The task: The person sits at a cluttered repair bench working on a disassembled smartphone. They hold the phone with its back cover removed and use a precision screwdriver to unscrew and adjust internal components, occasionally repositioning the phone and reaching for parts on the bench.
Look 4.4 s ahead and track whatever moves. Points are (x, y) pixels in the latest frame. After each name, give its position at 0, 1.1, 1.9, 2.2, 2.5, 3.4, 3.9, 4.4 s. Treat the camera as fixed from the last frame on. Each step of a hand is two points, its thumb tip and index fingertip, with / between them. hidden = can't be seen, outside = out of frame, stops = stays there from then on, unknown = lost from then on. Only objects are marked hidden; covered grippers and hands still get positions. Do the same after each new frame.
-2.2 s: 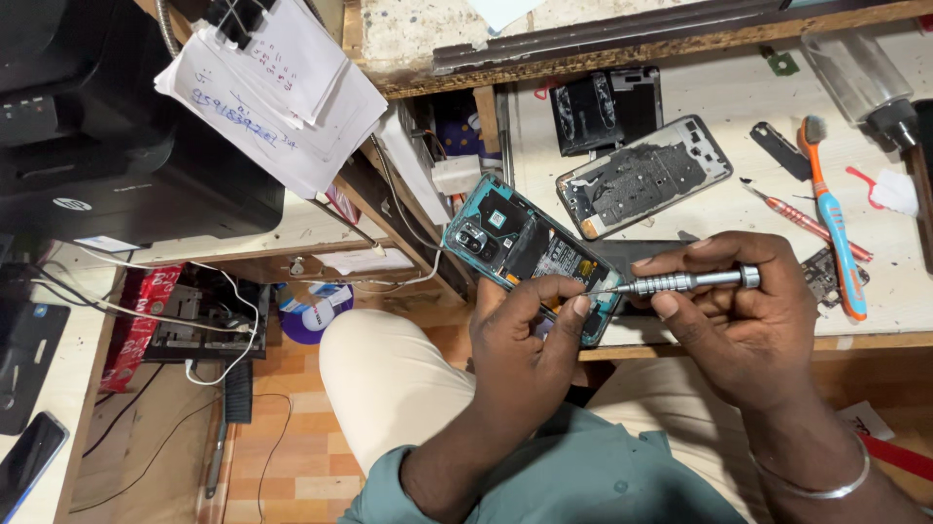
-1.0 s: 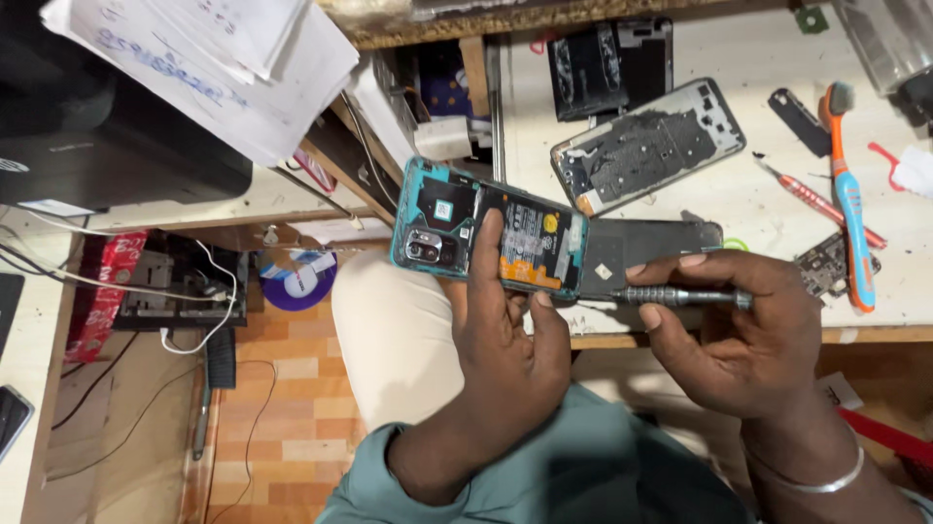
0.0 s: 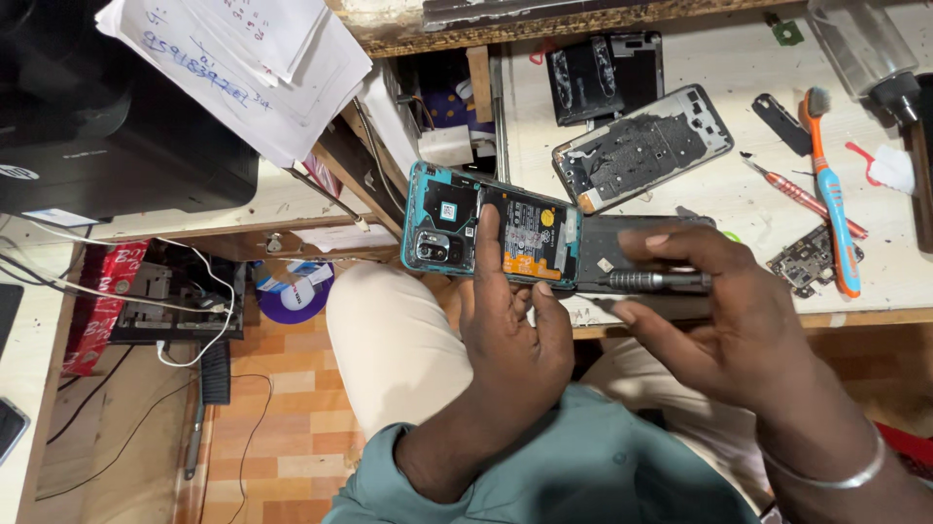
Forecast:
teal smartphone with exposed internals: (491, 230) (483, 230) (474, 232) (514, 229) (518, 227) (532, 238) stops
silver precision screwdriver: (649, 281) (651, 287) (681, 257) (700, 236) (682, 242) (691, 259) (696, 261) (709, 260)
left hand: (538, 289)/(481, 215) (533, 289)/(475, 217) (547, 287)/(479, 217) (579, 286)/(558, 245) (579, 282)/(571, 254) (590, 288)/(578, 277) (593, 289)/(582, 274) (586, 292)/(568, 255)
right hand: (621, 309)/(658, 251) (618, 309)/(651, 250) (660, 266)/(695, 225) (695, 242)/(722, 204) (676, 251)/(702, 205) (677, 266)/(710, 224) (677, 273)/(712, 228) (687, 271)/(730, 229)

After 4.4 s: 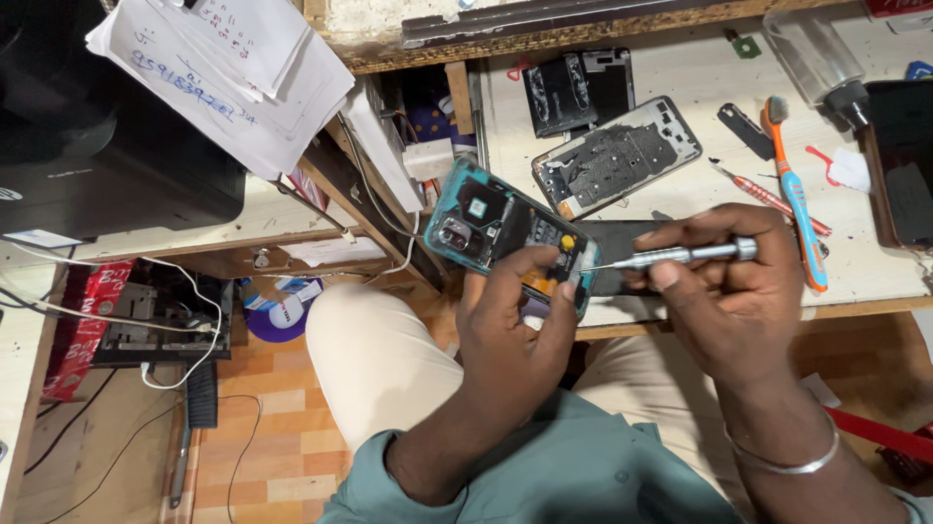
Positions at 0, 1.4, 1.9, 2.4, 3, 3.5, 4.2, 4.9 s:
teal smartphone with exposed internals: (510, 237) (485, 235) (487, 236) (487, 236) (490, 242) (498, 248) (450, 282) (531, 290)
silver precision screwdriver: (682, 255) (623, 295) (624, 295) (625, 295) (627, 312) (750, 243) (624, 267) (695, 223)
left hand: (567, 289)/(549, 254) (525, 293)/(502, 229) (529, 295)/(502, 227) (526, 292)/(502, 226) (529, 297)/(504, 225) (531, 289)/(507, 235) (456, 293)/(436, 238) (542, 300)/(529, 251)
right hand: (663, 265)/(701, 224) (596, 327)/(617, 271) (593, 328)/(619, 270) (594, 330)/(617, 272) (603, 333)/(617, 281) (703, 257)/(758, 221) (620, 281)/(627, 248) (680, 235)/(702, 197)

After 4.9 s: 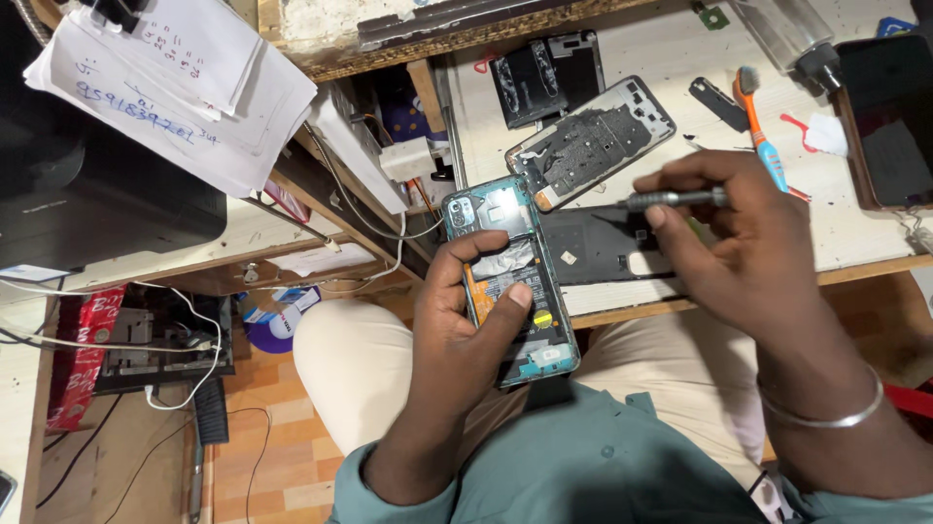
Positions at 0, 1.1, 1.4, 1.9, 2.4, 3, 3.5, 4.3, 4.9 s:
teal smartphone with exposed internals: (510, 281) (558, 267) (556, 267) (556, 267) (558, 274) (555, 276) (554, 281) (552, 282) (462, 258)
silver precision screwdriver: (668, 199) (676, 233) (677, 237) (675, 241) (679, 183) (635, 164) (608, 171) (612, 175) (669, 248)
left hand: (521, 290)/(505, 242) (578, 266)/(572, 262) (576, 268)/(570, 266) (577, 273)/(571, 268) (573, 284)/(567, 252) (564, 286)/(562, 255) (561, 289)/(559, 254) (558, 290)/(556, 235) (395, 271)/(430, 223)
right hand: (653, 213)/(672, 173) (669, 239)/(689, 201) (667, 244)/(692, 205) (664, 253)/(690, 210) (669, 202)/(702, 148) (611, 189)/(634, 118) (597, 195)/(602, 132) (602, 193)/(618, 135) (652, 268)/(670, 221)

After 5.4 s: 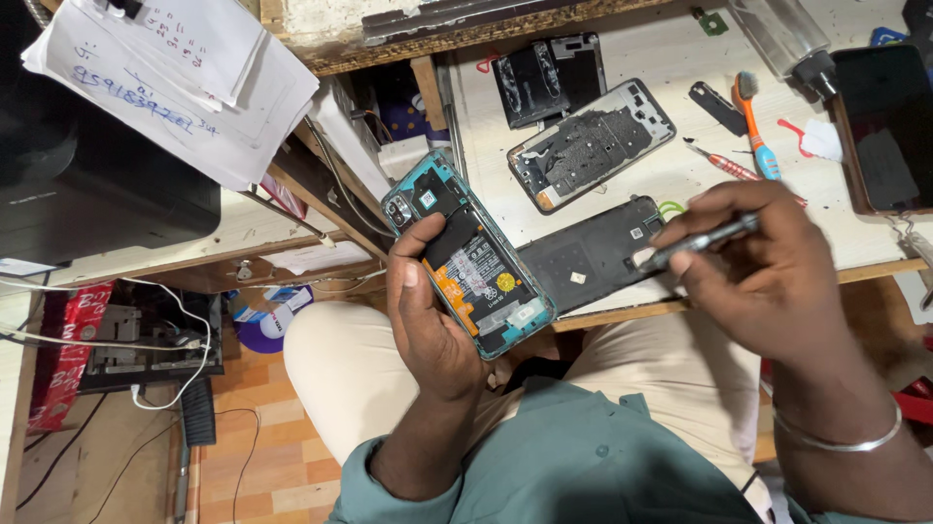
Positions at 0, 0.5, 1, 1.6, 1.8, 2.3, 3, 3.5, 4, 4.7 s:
teal smartphone with exposed internals: (468, 253) (468, 255) (468, 255) (480, 256) (481, 257) (493, 257) (490, 256) (488, 256) (488, 259) (515, 276)
silver precision screwdriver: (697, 243) (648, 261) (771, 210) (812, 218) (812, 209) (700, 173) (682, 189) stops
black phone back cover: (595, 255) (589, 242) (603, 249) (603, 249) (603, 249) (603, 249) (560, 252) (549, 252) (604, 251) (604, 251)
left hand: (401, 267)/(440, 220) (397, 275)/(434, 223) (383, 274)/(441, 231) (432, 281)/(470, 245) (434, 283)/(470, 245) (458, 274)/(482, 241) (460, 276)/(483, 242) (456, 276)/(481, 241) (459, 276)/(483, 242) (509, 285)/(513, 252)
right hand: (682, 260)/(701, 210) (641, 282)/(653, 244) (738, 218)/(790, 182) (795, 218)/(860, 180) (797, 207)/(866, 171) (696, 197)/(741, 97) (601, 308)/(580, 291) (596, 308)/(579, 286) (677, 218)/(681, 210) (573, 270)/(552, 261)

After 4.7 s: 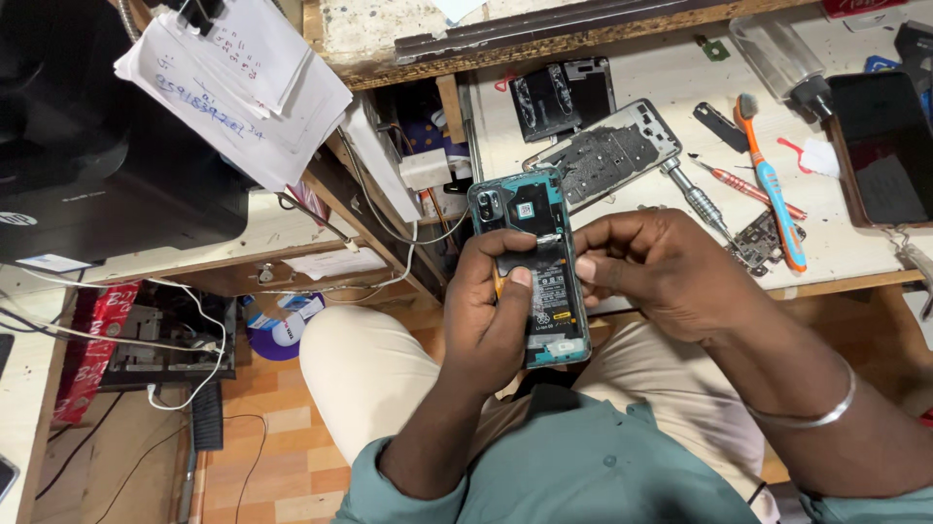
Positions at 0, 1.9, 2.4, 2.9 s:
teal smartphone with exposed internals: (531, 269) (513, 269) (513, 265) (490, 261)
left hand: (525, 277)/(529, 246) (503, 273)/(508, 256) (507, 275)/(518, 259) (485, 268)/(496, 253)
right hand: (585, 266)/(565, 259) (594, 166)/(607, 180) unknown

